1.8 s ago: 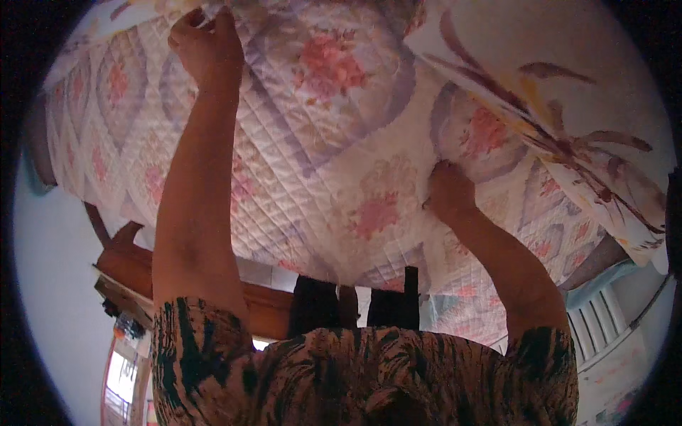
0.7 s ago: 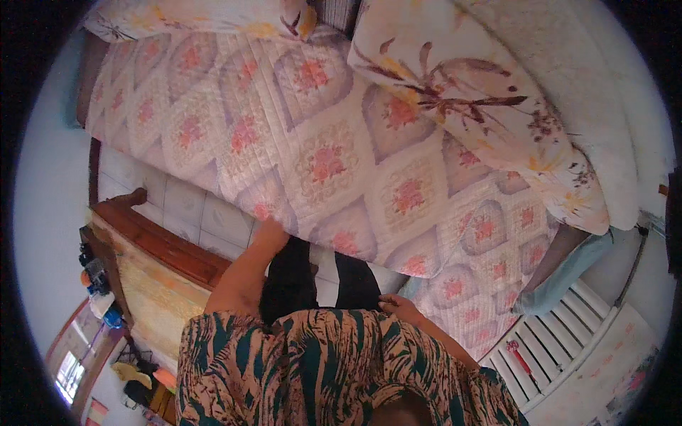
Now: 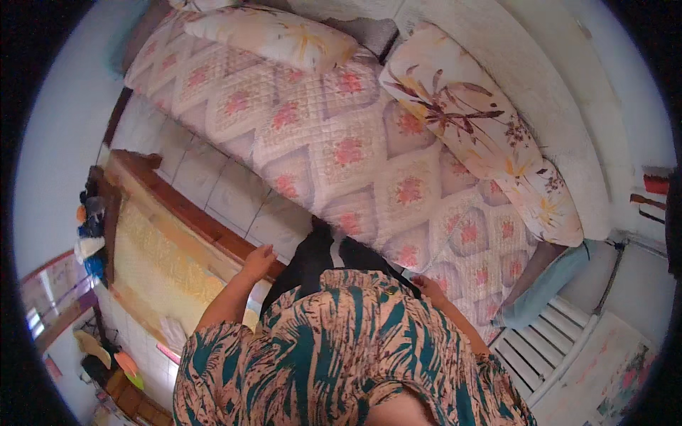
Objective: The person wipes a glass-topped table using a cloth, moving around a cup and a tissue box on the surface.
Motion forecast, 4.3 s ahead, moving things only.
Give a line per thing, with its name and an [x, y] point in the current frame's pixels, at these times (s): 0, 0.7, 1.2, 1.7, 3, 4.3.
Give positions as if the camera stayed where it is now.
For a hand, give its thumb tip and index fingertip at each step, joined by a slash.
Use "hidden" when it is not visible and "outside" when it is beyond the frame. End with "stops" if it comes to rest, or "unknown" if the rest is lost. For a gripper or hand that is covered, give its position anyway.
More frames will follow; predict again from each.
long white floral cushion: [272, 38] [272, 38] [264, 43] [265, 22] [296, 2] [315, 12]
left hand: [273, 251]/[269, 244] [271, 135]/[265, 136] [270, 99]/[271, 103] [290, 43]/[272, 50] [301, 40]/[301, 27] [333, 340]/[331, 336]
right hand: [410, 287]/[411, 278] [424, 284]/[425, 285] [377, 281]/[379, 285] [374, 254]/[375, 256] [370, 262]/[370, 263] [437, 254]/[434, 248]

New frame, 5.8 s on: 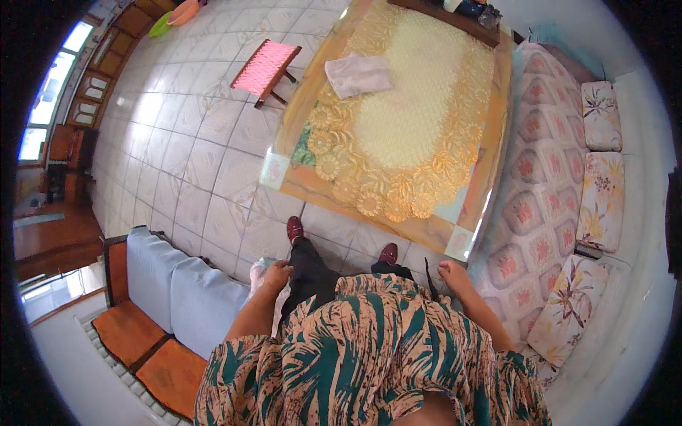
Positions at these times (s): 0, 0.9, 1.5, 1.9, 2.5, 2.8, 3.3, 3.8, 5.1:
left hand: [292, 269]/[289, 264] [210, 222]/[212, 221] [196, 158]/[198, 159] [215, 126]/[221, 121] [249, 84]/[258, 78] [264, 67]/[267, 66] [249, 23]/[244, 27] [241, 9]/[240, 2] outside
right hand: [437, 269]/[439, 266] [341, 256]/[342, 257] [242, 230]/[249, 228] [237, 221]/[247, 223] [216, 186]/[225, 193] [216, 164]/[226, 173] [219, 141]/[230, 153] [206, 120]/[218, 137] [235, 160]/[235, 189]

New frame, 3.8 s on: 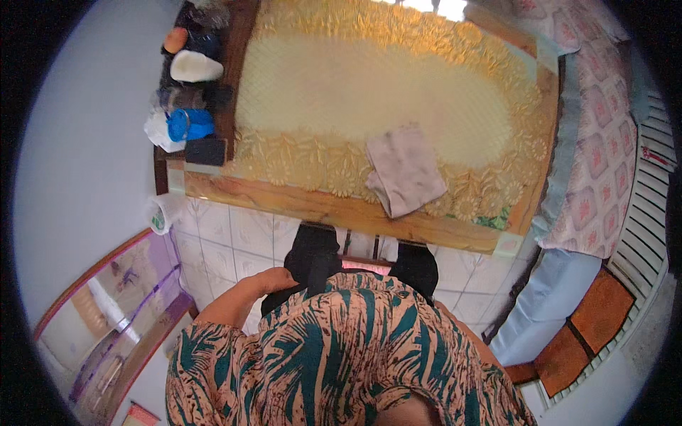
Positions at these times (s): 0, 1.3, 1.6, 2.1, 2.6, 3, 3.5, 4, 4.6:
pale gray cloth: [405, 170] [405, 170] [405, 170] [414, 145] [375, 188] [373, 166] [364, 187] [356, 179] [355, 201]
left hand: [300, 286]/[288, 290] [252, 225]/[229, 221] [252, 228]/[232, 223] [317, 252]/[319, 243] [357, 195]/[358, 186] [294, 161]/[293, 146] [291, 180]/[280, 175] [290, 151]/[281, 143] [268, 158]/[267, 156]
right hand: [419, 306]/[433, 293] [461, 266]/[488, 263] [436, 262]/[448, 248] [420, 176]/[422, 170] [403, 184]/[400, 185] [488, 191]/[483, 182] [441, 201]/[459, 192] [429, 176]/[439, 168] [449, 204]/[451, 197]

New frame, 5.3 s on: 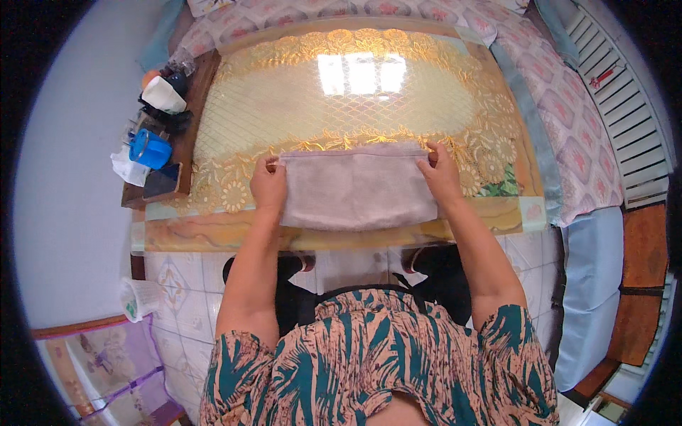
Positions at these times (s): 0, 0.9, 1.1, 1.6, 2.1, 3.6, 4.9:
pale gray cloth: [357, 187] [360, 195] [353, 208] [336, 178] [347, 151] [339, 189] [349, 249]
left hand: [281, 161]/[274, 159] [268, 208]/[266, 200] [235, 184]/[234, 175] [209, 174]/[207, 153] [243, 168]/[244, 159] [357, 229]/[340, 187] [335, 217]/[355, 209]
right hand: [419, 156]/[426, 148] [446, 211]/[451, 208] [466, 182]/[471, 183] [465, 152]/[462, 146] [446, 172]/[444, 165] [409, 214]/[418, 201] [385, 235]/[372, 195]

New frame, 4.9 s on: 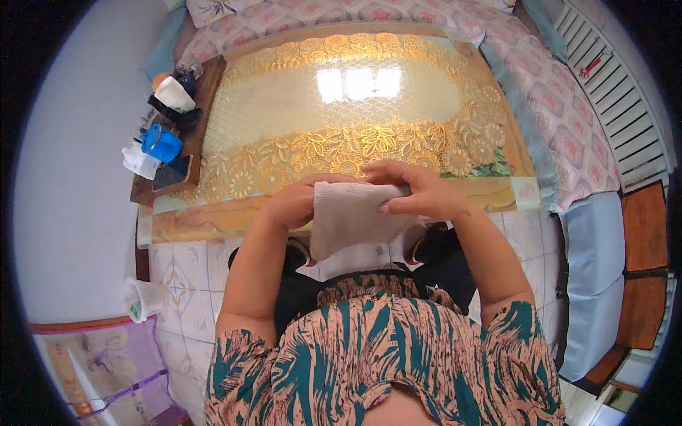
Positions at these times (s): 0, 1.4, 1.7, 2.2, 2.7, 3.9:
pale gray cloth: [357, 215] [394, 176] [393, 176] [387, 181] stops
left hand: [343, 189]/[360, 184] [296, 179]/[288, 161] [381, 180]/[371, 151] [376, 208]/[381, 196] [357, 178]/[371, 181] [358, 168]/[372, 176]
right hand: [389, 205]/[376, 172] [378, 153]/[366, 144] [391, 165]/[379, 155] [432, 191]/[427, 180] [415, 169]/[414, 168] [414, 175]/[424, 171]

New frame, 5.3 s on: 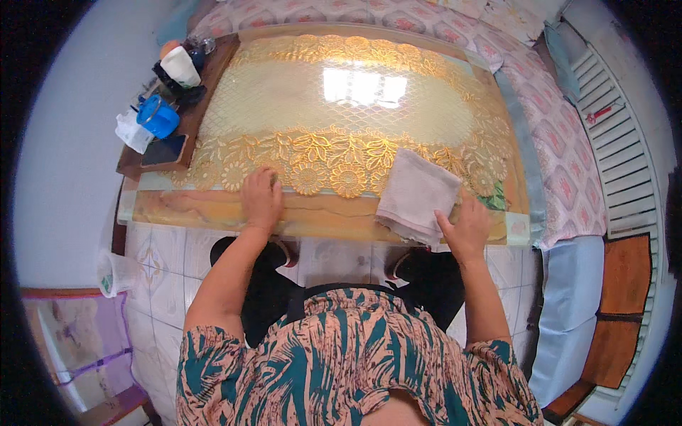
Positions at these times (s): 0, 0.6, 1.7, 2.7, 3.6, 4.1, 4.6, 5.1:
pale gray cloth: [419, 196] [422, 185] [470, 168] [489, 158] [384, 121] [512, 197] [370, 112] [506, 133]
left hand: [280, 183]/[277, 170] [282, 185]/[277, 172] [278, 187]/[273, 174] [276, 191]/[268, 174] [317, 154]/[309, 142] [320, 155]/[309, 142] [318, 157]/[308, 145] [317, 160]/[306, 147]
right hand: [437, 219]/[460, 191] [414, 222]/[410, 189] [450, 180]/[461, 159] [467, 162]/[477, 144] [361, 138]/[365, 111] [490, 207]/[504, 184] [357, 133]/[353, 107] [489, 137]/[498, 120]

